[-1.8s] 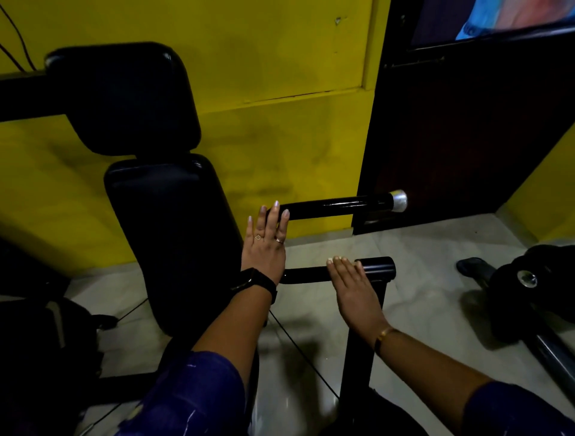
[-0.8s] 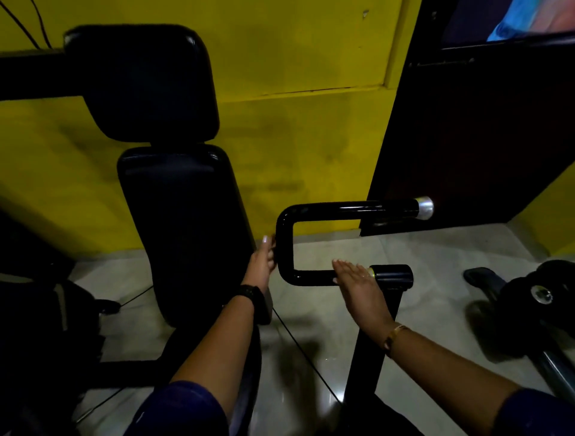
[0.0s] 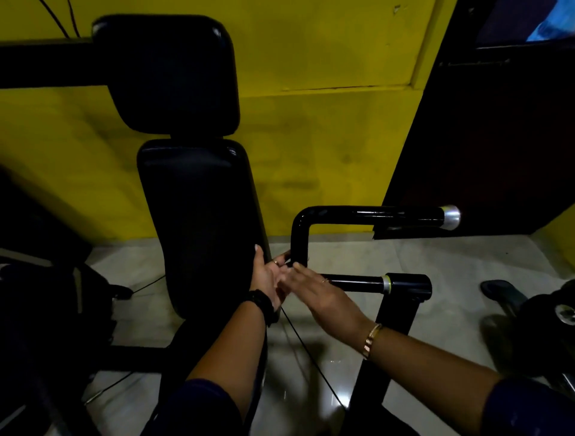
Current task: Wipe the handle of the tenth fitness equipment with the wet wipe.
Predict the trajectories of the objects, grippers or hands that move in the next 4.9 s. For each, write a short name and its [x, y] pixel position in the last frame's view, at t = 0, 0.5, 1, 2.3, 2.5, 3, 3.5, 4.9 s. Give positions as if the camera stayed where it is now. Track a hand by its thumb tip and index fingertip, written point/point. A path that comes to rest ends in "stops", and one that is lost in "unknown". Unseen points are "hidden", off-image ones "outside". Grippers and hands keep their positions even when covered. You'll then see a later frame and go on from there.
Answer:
white wet wipe: [285, 270] [292, 216] [299, 203] [454, 199] [413, 210] [323, 235] hidden [347, 261]
left hand: [258, 245]/[296, 255] [260, 228]/[297, 234] [289, 206]/[312, 210] [416, 236]/[410, 204] [392, 241]/[397, 207] [306, 252]/[301, 208] [303, 266]/[288, 224] [334, 246]/[329, 271]
right hand: [306, 289]/[284, 275] [315, 224]/[298, 209] [300, 228]/[297, 217] [438, 214]/[455, 195] [445, 218]/[432, 211] [319, 237]/[312, 230] [309, 274]/[300, 262] [342, 276]/[338, 253]

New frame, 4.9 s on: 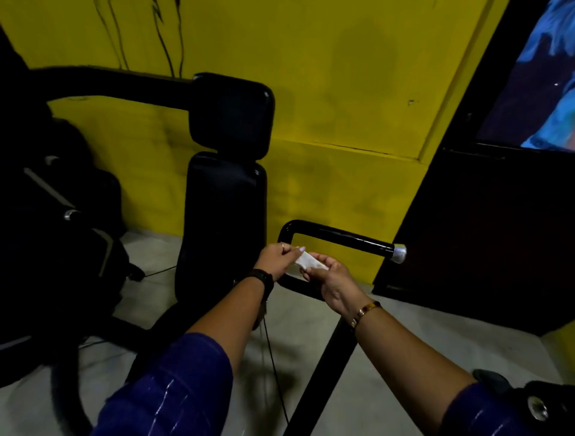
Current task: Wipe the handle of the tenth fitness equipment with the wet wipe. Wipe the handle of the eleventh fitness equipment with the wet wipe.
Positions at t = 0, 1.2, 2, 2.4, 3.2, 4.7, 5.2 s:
white wet wipe: [310, 262] outside hidden hidden hidden outside outside
left hand: [303, 248]/[295, 265] outside unknown
right hand: [303, 270]/[306, 255] outside unknown

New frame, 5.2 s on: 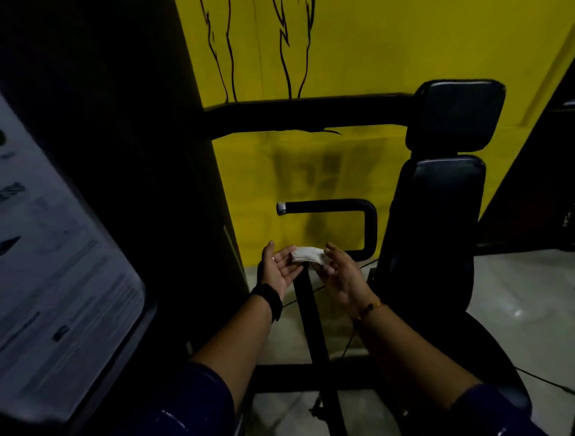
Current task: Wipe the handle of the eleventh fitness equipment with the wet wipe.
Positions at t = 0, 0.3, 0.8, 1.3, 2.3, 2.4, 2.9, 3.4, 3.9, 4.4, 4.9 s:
white wet wipe: [309, 255] [315, 253] hidden hidden hidden hidden [365, 215] [349, 208] [333, 201] hidden hidden
left hand: [274, 243]/[296, 249] [293, 240]/[306, 245] [305, 265]/[305, 248] [307, 265]/[307, 245] [309, 259]/[311, 239] [313, 257]/[315, 237] [321, 254]/[324, 239] [323, 260]/[333, 245] [314, 226]/[316, 199] [292, 215]/[291, 185] [302, 223]/[298, 190]
right hand: [327, 251]/[324, 246] [319, 255]/[313, 252] [330, 251]/[325, 238] [346, 263]/[346, 252] [364, 274]/[354, 249] [366, 264]/[358, 240] [371, 234]/[365, 212] [372, 232]/[361, 218] [346, 218]/[338, 196] [298, 216]/[296, 205] [311, 216]/[309, 202]

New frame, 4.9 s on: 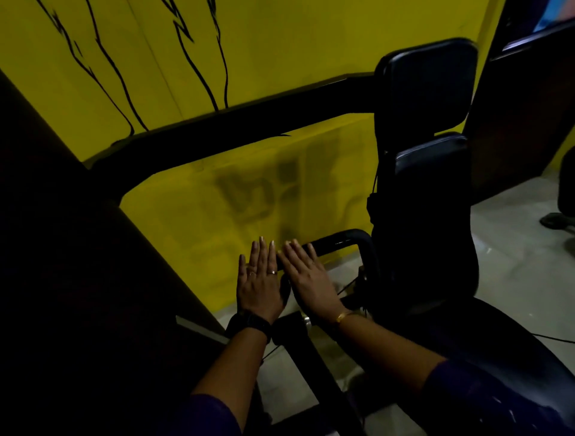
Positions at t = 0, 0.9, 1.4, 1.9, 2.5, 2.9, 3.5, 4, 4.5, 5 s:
white wet wipe: hidden hidden [358, 235] [354, 229] [355, 223] [371, 237] [353, 273] [314, 233] [277, 247] [238, 263]
left hand: [282, 280]/[265, 241] [328, 260]/[322, 226] [325, 265]/[322, 227] [329, 260]/[324, 229] [330, 263]/[324, 230] [330, 264]/[324, 231] [322, 258]/[318, 231] [225, 269]/[240, 267] [216, 267]/[246, 262] [213, 269]/[248, 267]
right hand: [293, 275]/[283, 252] [379, 276]/[384, 244] [370, 272]/[364, 236] [370, 262]/[358, 227] [370, 254]/[358, 220] [378, 275]/[376, 236] [359, 279]/[347, 272] [319, 266]/[306, 239] [233, 280]/[235, 276] [253, 283]/[239, 266]

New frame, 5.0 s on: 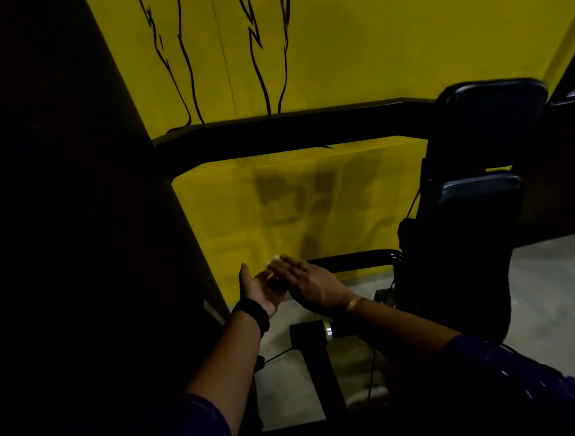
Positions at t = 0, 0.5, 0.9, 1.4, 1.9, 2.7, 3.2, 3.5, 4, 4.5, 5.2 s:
white wet wipe: [274, 261] hidden hidden hidden [325, 249] [383, 245] [367, 283] [358, 305] [342, 343] [349, 335] [360, 324]
left hand: [247, 263]/[279, 267] [248, 265]/[282, 267] [260, 249]/[276, 250] [267, 244]/[278, 240] [278, 245]/[285, 241] [328, 275]/[322, 251] [369, 274]/[361, 250] [373, 303]/[379, 268] [329, 326]/[323, 297] [328, 320]/[317, 301] [341, 309]/[351, 313]
right hand: [286, 283]/[273, 264] [281, 290]/[271, 289] [280, 268]/[286, 264] [332, 266]/[342, 261] [323, 280]/[313, 258] [392, 267]/[386, 246] [403, 270]/[405, 255] [413, 306]/[411, 286] [346, 347]/[344, 351] [374, 330]/[367, 305] [365, 330]/[369, 309]

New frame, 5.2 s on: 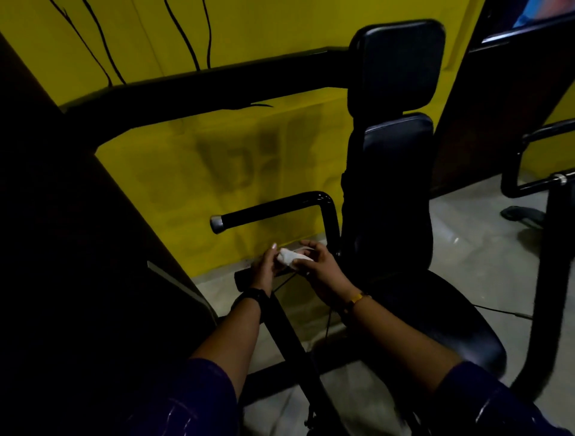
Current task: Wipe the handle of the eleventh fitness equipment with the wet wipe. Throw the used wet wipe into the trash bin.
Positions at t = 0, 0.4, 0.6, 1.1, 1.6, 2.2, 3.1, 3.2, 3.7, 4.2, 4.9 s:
white wet wipe: [292, 258] [371, 299] [461, 340] outside hidden hidden hidden hidden hidden hidden hidden
left hand: [274, 248]/[285, 251] [359, 294]/[359, 289] [442, 329]/[446, 326] outside unknown
right hand: [294, 261]/[299, 245] [369, 306]/[379, 288] [456, 347]/[471, 324] outside unknown

